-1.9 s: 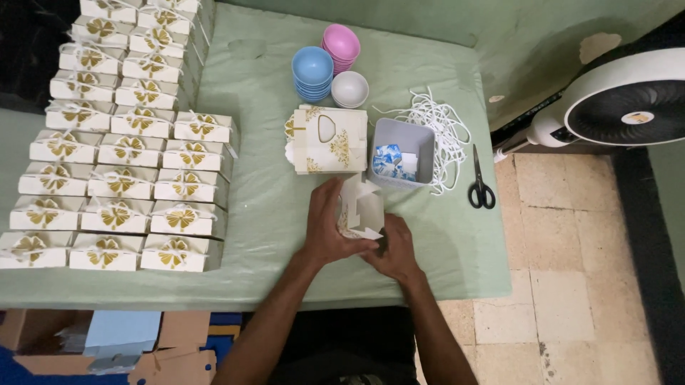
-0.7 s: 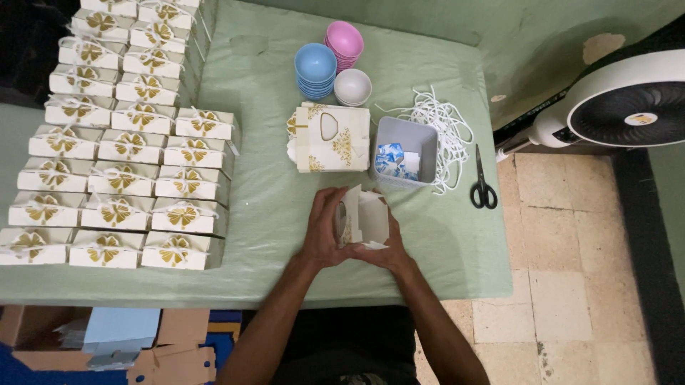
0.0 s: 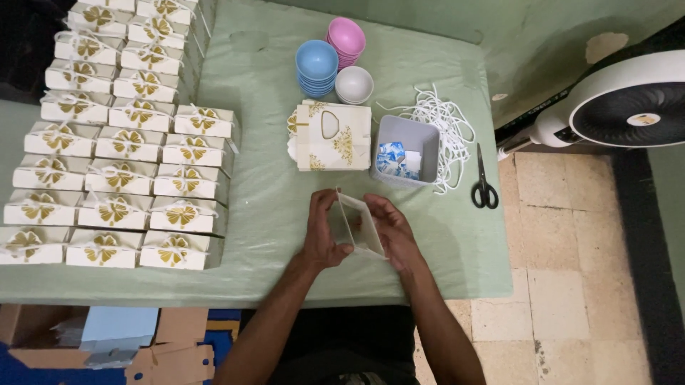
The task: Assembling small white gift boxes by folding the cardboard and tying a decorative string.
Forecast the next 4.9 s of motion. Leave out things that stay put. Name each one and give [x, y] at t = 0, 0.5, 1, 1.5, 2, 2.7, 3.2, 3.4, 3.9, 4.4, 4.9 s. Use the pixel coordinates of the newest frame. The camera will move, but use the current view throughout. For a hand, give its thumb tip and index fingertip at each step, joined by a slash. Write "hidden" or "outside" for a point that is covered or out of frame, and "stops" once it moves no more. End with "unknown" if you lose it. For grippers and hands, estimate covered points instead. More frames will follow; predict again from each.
left hand: [353, 255]/[339, 192] [364, 250]/[351, 183] [350, 202]/[349, 183] [335, 206]/[344, 192] [339, 210]/[345, 198] [337, 214]/[339, 198] [341, 220]/[337, 184] [357, 228]/[346, 189] [368, 249]/[354, 196] [362, 249]/[362, 206] [364, 239]/[362, 205]
right hand: [371, 222]/[368, 197] [374, 209]/[373, 195] [372, 210]/[372, 196] [370, 213]/[378, 200] [371, 209]/[370, 201] [367, 212]/[368, 205] stops

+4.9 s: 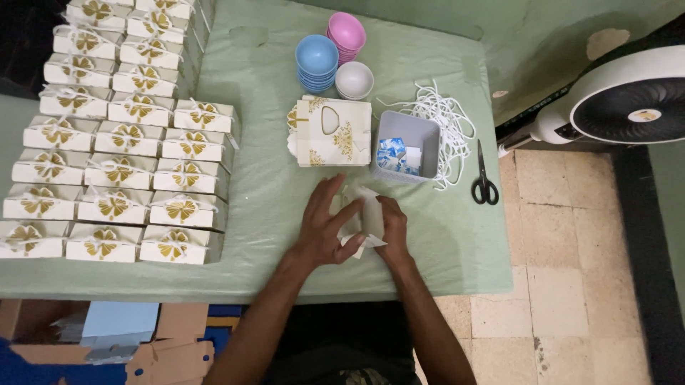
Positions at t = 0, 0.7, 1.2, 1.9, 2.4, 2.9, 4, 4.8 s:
left hand: [365, 235]/[363, 201] [371, 241]/[359, 205] stops
right hand: [364, 210]/[366, 205] [363, 212]/[366, 203] [364, 213]/[368, 205] [373, 207]/[374, 197] [399, 344]/[395, 348] [387, 362]/[379, 365] [468, 261]/[461, 258] [539, 302]/[519, 292]

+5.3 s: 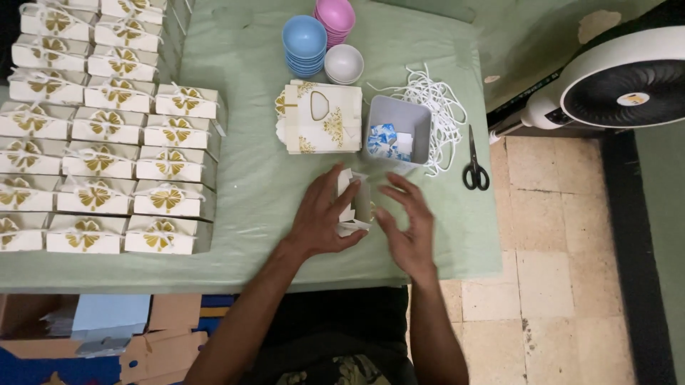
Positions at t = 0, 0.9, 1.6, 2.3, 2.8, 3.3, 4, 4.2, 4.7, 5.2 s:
left hand: [366, 230]/[359, 181] [365, 229]/[364, 186] [365, 227]/[364, 186] [364, 227]/[363, 186] [364, 225]/[362, 185] [363, 224]/[362, 189] [362, 224]/[357, 189] [362, 224]/[355, 189] [332, 209]/[326, 182] [335, 200]/[341, 193]
right hand: [377, 210]/[382, 187] [374, 197]/[360, 170] [357, 226]/[361, 225] [363, 211]/[365, 208] [361, 210]/[362, 205] [357, 211]/[358, 206] stops

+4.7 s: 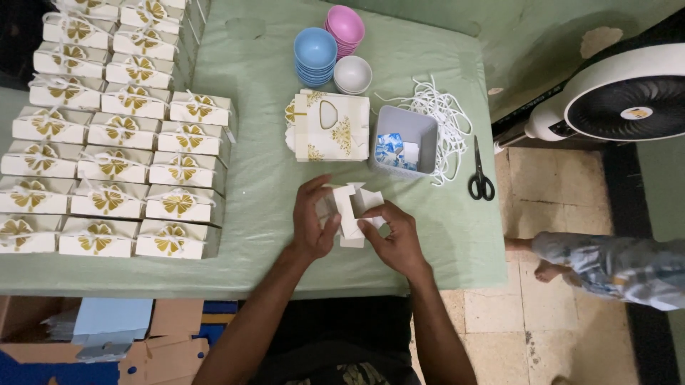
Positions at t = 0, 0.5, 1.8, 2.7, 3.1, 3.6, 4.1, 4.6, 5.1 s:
left hand: [339, 216]/[333, 189] [342, 208]/[348, 201] [346, 210]/[354, 203] [350, 216]/[356, 212] [354, 227]/[357, 213] [349, 226]/[360, 207] [348, 226]/[360, 210] stops

